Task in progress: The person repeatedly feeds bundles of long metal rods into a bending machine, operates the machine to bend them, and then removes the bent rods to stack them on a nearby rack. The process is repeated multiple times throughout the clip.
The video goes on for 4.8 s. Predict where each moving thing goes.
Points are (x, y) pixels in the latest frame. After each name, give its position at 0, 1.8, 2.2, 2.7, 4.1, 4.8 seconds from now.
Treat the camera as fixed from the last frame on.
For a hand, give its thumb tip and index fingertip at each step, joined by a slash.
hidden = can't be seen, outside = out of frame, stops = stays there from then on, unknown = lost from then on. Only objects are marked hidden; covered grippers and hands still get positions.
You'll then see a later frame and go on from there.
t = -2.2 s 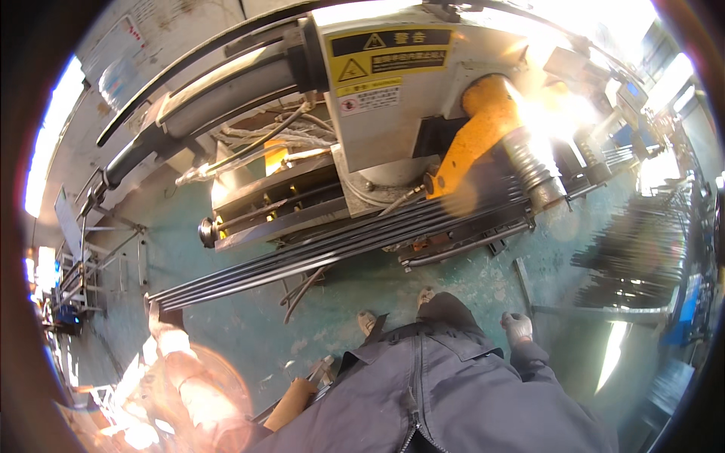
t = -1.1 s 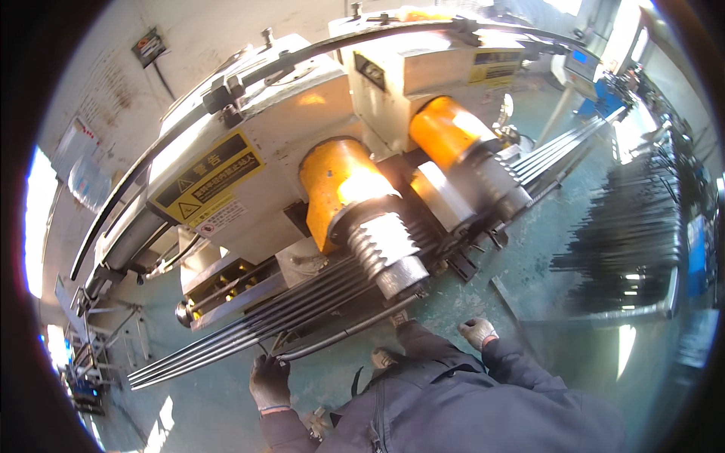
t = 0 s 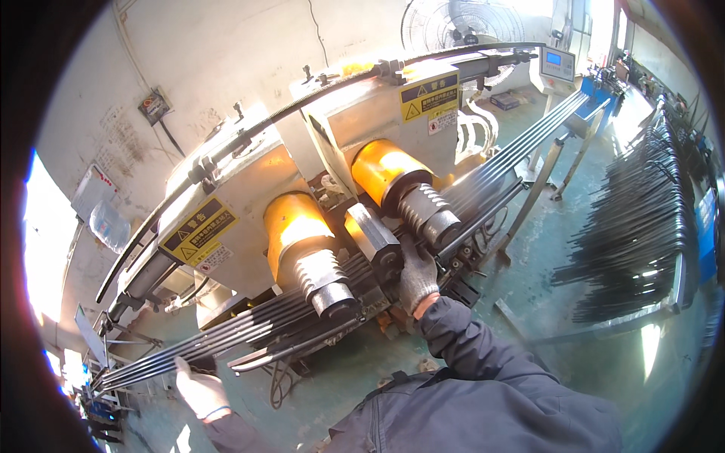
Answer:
bundle of long metal rods: (362, 270) (363, 273) (362, 274) (360, 274) (352, 284) (424, 318)
left hand: (177, 357)/(187, 349) (185, 166)/(194, 151) (188, 160)/(200, 161) (182, 173)/(187, 163) (162, 221)/(177, 214) outside
right hand: (409, 235)/(396, 239) (390, 233)/(392, 229) (391, 229)/(392, 229) (391, 232)/(389, 231) (385, 247)/(385, 236) (442, 288)/(434, 285)

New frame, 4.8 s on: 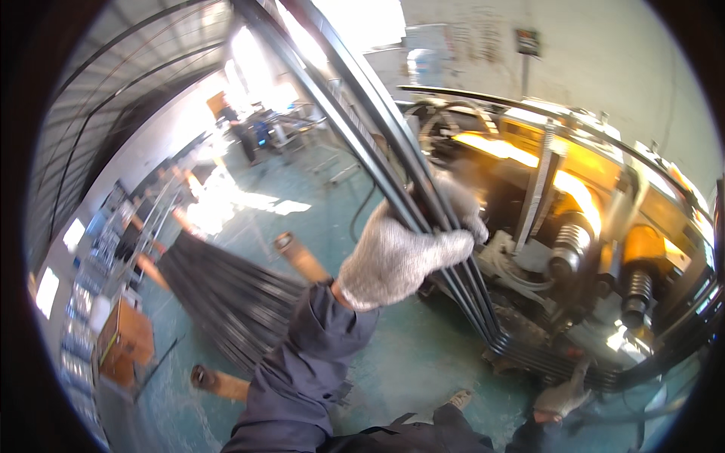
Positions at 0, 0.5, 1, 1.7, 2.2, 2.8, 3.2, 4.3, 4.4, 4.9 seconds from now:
bundle of long metal rods: (544, 365) (375, 438) outside hidden hidden hidden hidden hidden hidden hidden
left hand: (464, 243)/(472, 206) (226, 439)/(208, 419) unknown
right hand: (584, 359)/(583, 353) (437, 366)/(438, 360) (186, 408)/(194, 411) unknown

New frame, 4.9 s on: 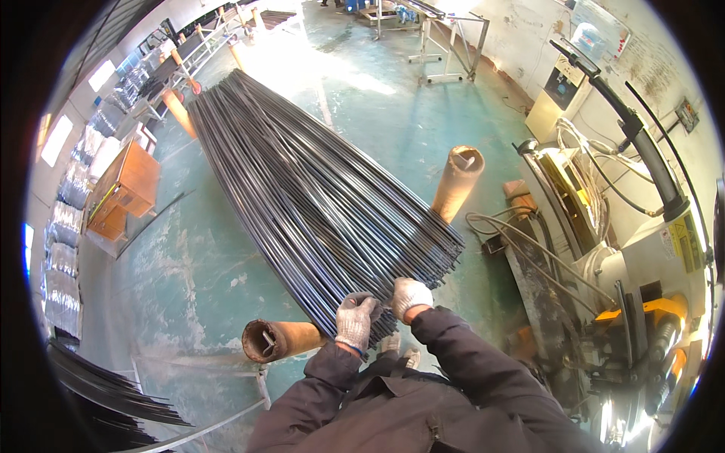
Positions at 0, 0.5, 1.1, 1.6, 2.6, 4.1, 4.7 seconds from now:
bundle of long metal rods: (297, 195) (315, 209) (398, 253) (577, 329) (633, 353) (625, 364) (603, 361)
left hand: (371, 298)/(372, 297) (358, 265)/(368, 270) (425, 271)/(424, 269) (609, 267)/(604, 254) (603, 182)/(600, 191) (611, 243)/(607, 247) (599, 201)/(599, 209)
right hand: (391, 300)/(400, 294) (433, 348)/(443, 340) (515, 422)/(515, 422) (572, 430)/(579, 422) (631, 394)/(632, 390) (633, 385)/(628, 380) (621, 422)/(618, 421)

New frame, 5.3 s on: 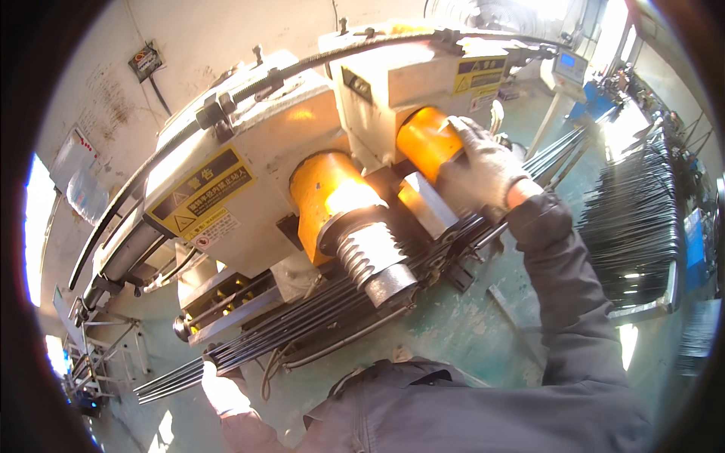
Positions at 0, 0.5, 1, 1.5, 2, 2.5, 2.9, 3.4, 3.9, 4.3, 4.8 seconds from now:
bundle of long metal rods: (417, 266) (367, 330) (374, 294) (359, 286) (346, 293) (370, 282) (380, 290) stops
left hand: (205, 356)/(210, 348) (208, 362)/(217, 351) (205, 362)/(211, 345) (174, 379)/(179, 369) (139, 393)/(141, 386) (138, 392)/(139, 383) (175, 415)/(171, 402) (289, 404)/(292, 395) (300, 388)/(298, 386) (326, 403)/(327, 401) (313, 396)/(314, 397)
right hand: (446, 166)/(458, 118) (458, 160)/(459, 123) (461, 160)/(457, 119) (476, 148)/(473, 114) (548, 197)/(559, 187) (510, 287)/(514, 282) (456, 312)/(465, 311) (434, 320)/(440, 312) (472, 361)/(479, 362) (484, 379)/(489, 381) (473, 336)/(477, 331)

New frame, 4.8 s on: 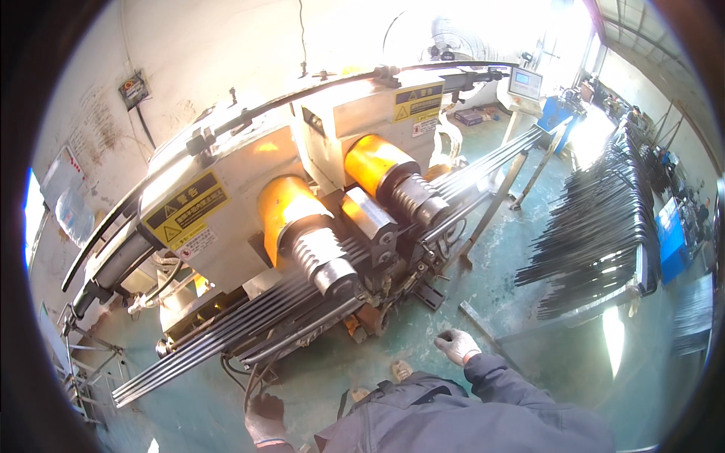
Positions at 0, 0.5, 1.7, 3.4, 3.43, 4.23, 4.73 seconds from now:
left hand: (288, 404)/(289, 406) (166, 365)/(178, 345) (106, 186)/(106, 169) (241, 83)/(233, 87) (241, 76)/(230, 81) (189, 155)/(201, 146) (185, 150)/(190, 143)
right hand: (436, 342)/(441, 338) (407, 268)/(404, 263) (381, 217)/(374, 218) (383, 217)/(376, 217) (384, 216)/(377, 217) (380, 240)/(374, 228) (384, 244)/(374, 227)

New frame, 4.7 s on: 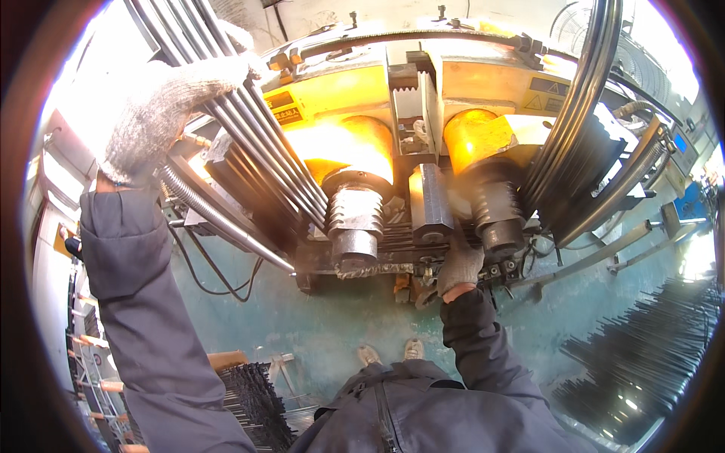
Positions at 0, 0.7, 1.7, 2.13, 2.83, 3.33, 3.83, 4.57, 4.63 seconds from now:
bundle of long metal rods: (399, 240) (428, 277) outside hidden hidden hidden hidden hidden hidden
left hand: (218, 78)/(237, 68) (219, 109)/(233, 89) unknown
right hand: (451, 235)/(451, 212) (460, 245)/(456, 229) outside unknown

